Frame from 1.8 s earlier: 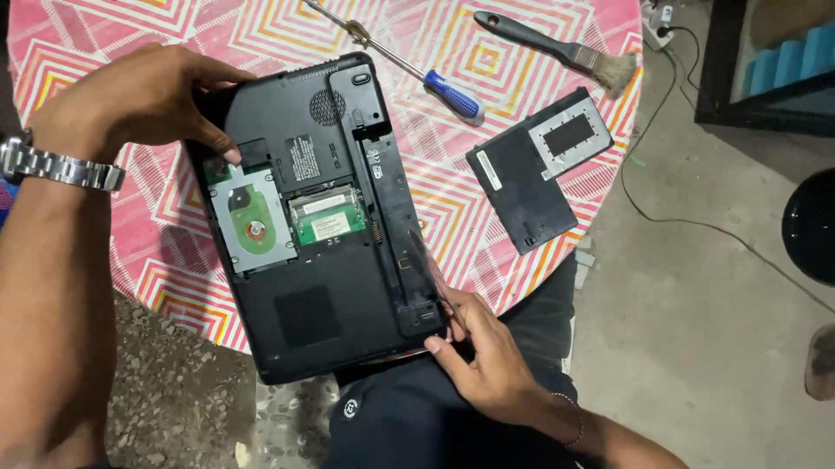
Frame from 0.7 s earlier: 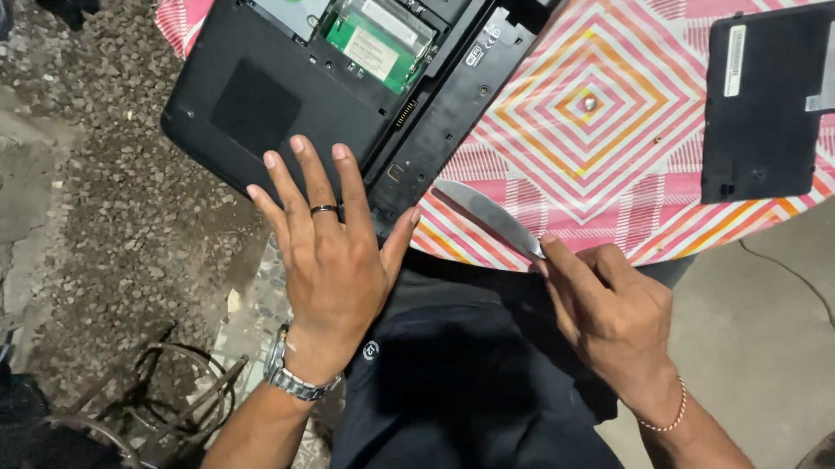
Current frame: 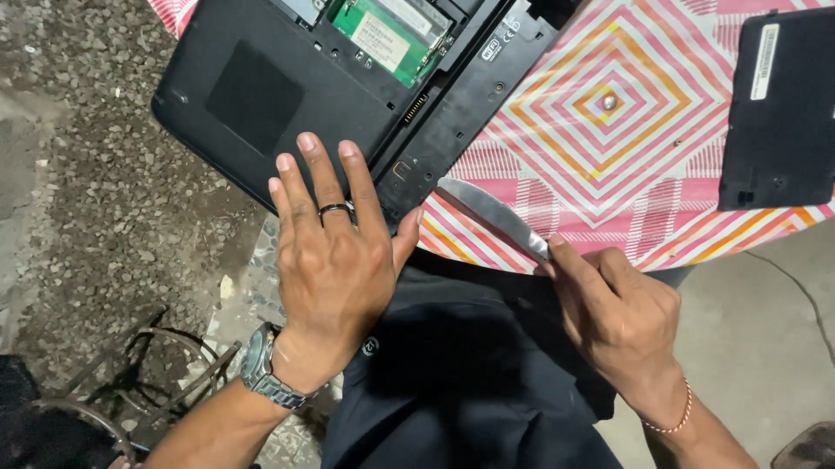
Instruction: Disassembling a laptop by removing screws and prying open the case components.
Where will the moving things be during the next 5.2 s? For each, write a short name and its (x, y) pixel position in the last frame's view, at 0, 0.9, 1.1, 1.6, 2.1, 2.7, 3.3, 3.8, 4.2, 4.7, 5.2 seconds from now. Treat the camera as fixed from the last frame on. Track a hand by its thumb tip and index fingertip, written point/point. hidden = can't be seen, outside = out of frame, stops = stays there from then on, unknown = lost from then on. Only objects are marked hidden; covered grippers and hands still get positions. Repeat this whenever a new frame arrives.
black Toshiba laptop: (359, 42) (345, 78) (341, 84) (312, 110) (275, 110) (277, 123) (283, 135) (329, 113) (340, 106) (347, 79) (343, 79)
silver butter knife: (540, 248) (505, 273) (503, 270) (509, 288) (508, 289) (518, 286) (524, 283) (537, 293) (497, 283) (489, 300) (490, 298)
left hand: (425, 204)/(347, 145) (382, 253)/(285, 195) (373, 249)/(269, 208) (331, 265)/(214, 206) (297, 268)/(182, 202) (304, 264)/(183, 203) (314, 270)/(193, 207) (364, 266)/(249, 217) (386, 261)/(293, 226) (378, 263)/(351, 252) (402, 229)/(330, 195)
right hand: (553, 267)/(562, 238) (518, 286)/(524, 269) (515, 286)/(522, 269) (526, 306)/(531, 290) (524, 302)/(533, 285) (535, 300)/(543, 282) (537, 298)/(546, 278) (548, 303)/(555, 285) (503, 298)/(510, 280) (491, 316)/(496, 302) (497, 314)/(503, 297)

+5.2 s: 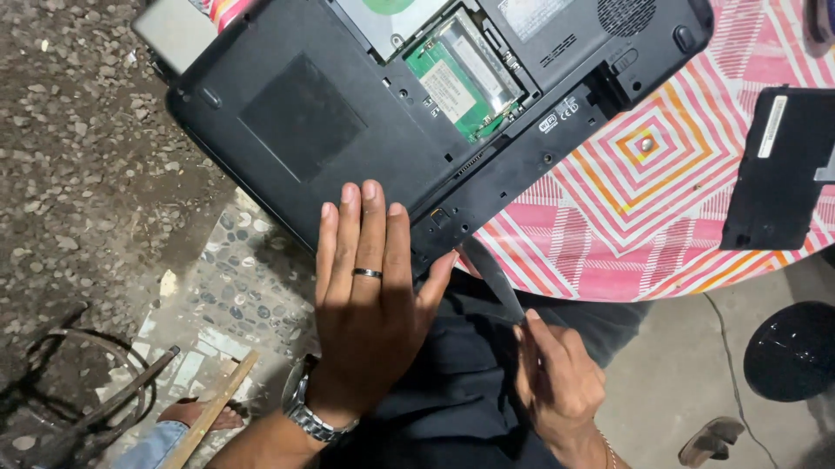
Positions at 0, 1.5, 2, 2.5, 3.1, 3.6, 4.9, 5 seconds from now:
black Toshiba laptop: (424, 89) (432, 79) (436, 83) (442, 76) (448, 74) (454, 77) (479, 120) (477, 124)
silver butter knife: (517, 315) (510, 319) (524, 313) (539, 309) (545, 288) (562, 295) (642, 213) (642, 213)
left hand: (456, 247)/(399, 209) (478, 238)/(416, 188) (472, 235)/(413, 188) (438, 224)/(418, 189) (474, 238)/(422, 189) (473, 242)/(426, 196) (442, 249)/(385, 279) (442, 248)/(379, 290)
right hand: (521, 331)/(533, 315) (515, 335)/(519, 319) (530, 331)/(534, 311) (544, 324)/(552, 299) (548, 307)/(548, 284) (582, 321)/(586, 293) (516, 252)/(508, 235) (518, 244)/(504, 235)

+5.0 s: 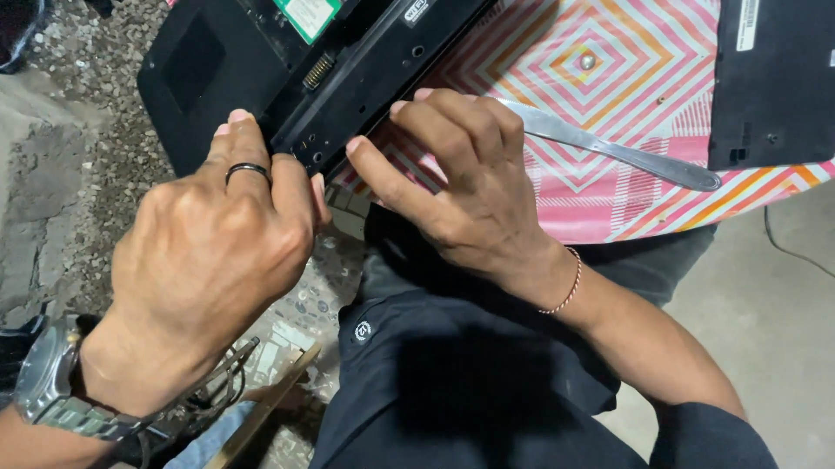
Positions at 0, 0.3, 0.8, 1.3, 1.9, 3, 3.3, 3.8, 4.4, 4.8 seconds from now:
black Toshiba laptop: (298, 36) (285, 69) (281, 88) (280, 89) outside (273, 3) (290, 13) (329, 33) (351, 28) (360, 23)
silver butter knife: (590, 143) (590, 143) (590, 143) (590, 143) (590, 143) (590, 143) (590, 143) (590, 143) (581, 125) (636, 133)
left hand: (314, 169)/(261, 209) (302, 167)/(248, 198) (287, 155)/(224, 193) (292, 150)/(228, 198) (310, 172)/(276, 171) (305, 174)/(220, 155) (323, 173)/(238, 155) (375, 209)/(288, 195) (195, 156)/(152, 125) (251, 128)/(176, 86)
right hand: (378, 156)/(355, 144) (387, 145)/(351, 137) (361, 140)/(340, 128) (355, 145)/(337, 125) (352, 152)/(357, 139) (322, 145)/(339, 142) (336, 161)/(348, 147) (391, 151)/(411, 146) (565, 146)/(600, 100) (629, 168)/(662, 161)

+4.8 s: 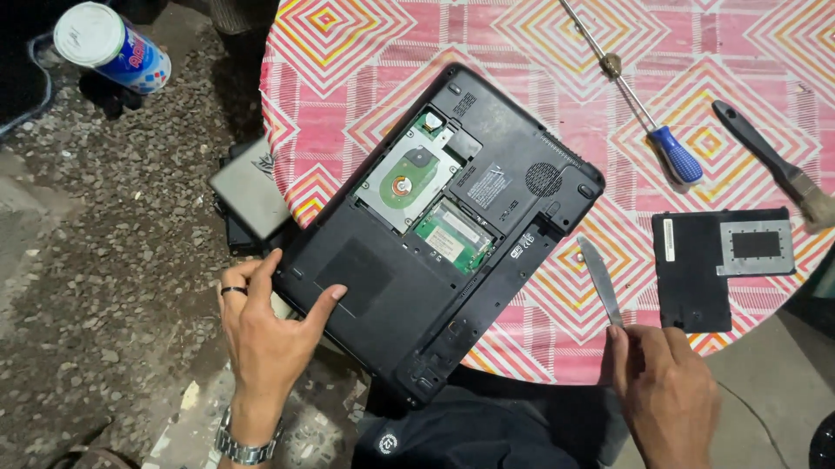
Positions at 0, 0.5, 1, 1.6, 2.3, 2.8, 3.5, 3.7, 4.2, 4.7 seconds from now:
black Toshiba laptop: (437, 232) (436, 236) (441, 236) (450, 236) (454, 238) (467, 234) (457, 241) (457, 239) (447, 227) (443, 214)
silver butter knife: (613, 313) (615, 261) (608, 250) (608, 250) (608, 250) (632, 264) (631, 275) stops
left hand: (335, 292)/(275, 254) (343, 290)/(279, 265) (349, 302)/(286, 293) (385, 352)/(327, 347) (447, 389)/(400, 393) (490, 396)/(443, 306) (414, 376)/(380, 327) (398, 361)/(373, 322) (375, 331)/(353, 297) (315, 343)/(320, 255)
right hand: (611, 336)/(631, 332) (616, 268)/(632, 281) (550, 288)/(565, 267) (537, 260)/(552, 221) (561, 303)/(584, 266) (632, 312)/(643, 300) (550, 342)/(587, 304) (543, 344)/(574, 307) (516, 364)/(568, 312) (496, 375)/(537, 311)

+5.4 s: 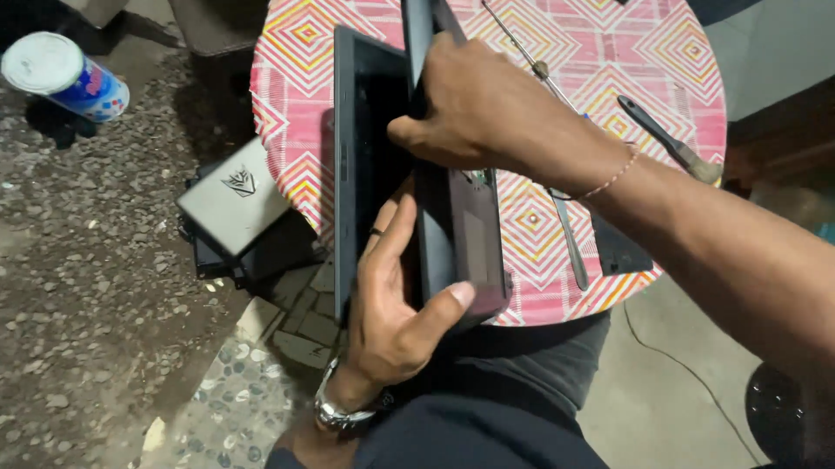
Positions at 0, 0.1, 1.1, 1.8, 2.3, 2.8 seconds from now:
black Toshiba laptop: (424, 176) (448, 190) (473, 184) (438, 145) (438, 137) (437, 138)
laptop keyboard and palm rest panel: hidden hidden (558, 206) (470, 218) (468, 194) (463, 190)
left hand: (456, 290)/(408, 199) (472, 276)/(433, 189) (320, 132)/(299, 114) unknown
right hand: (391, 128)/(445, 83) (457, 109)/(487, 87) (645, 210)/(639, 181) (545, 268)/(549, 272) (569, 162)/(586, 133) (556, 146)/(569, 138)

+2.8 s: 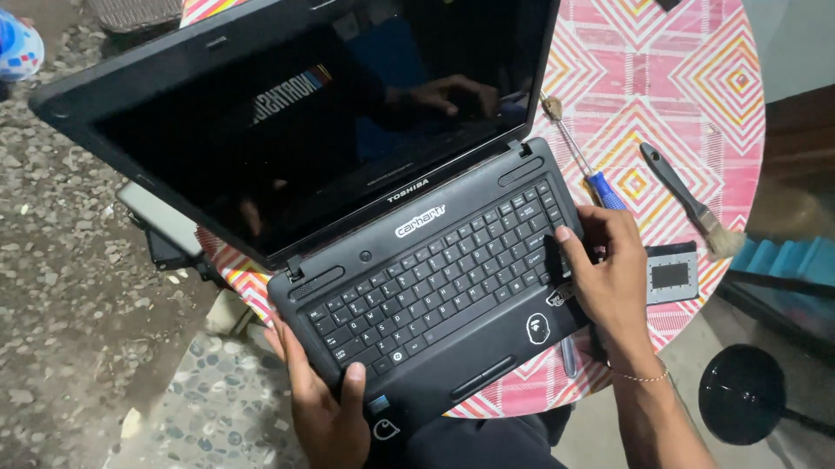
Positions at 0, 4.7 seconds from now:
laptop keyboard and palm rest panel: (444, 287) (727, 125)
left hand: (354, 365)/(283, 324) (278, 234)/(242, 231)
right hand: (560, 229)/(576, 214) outside

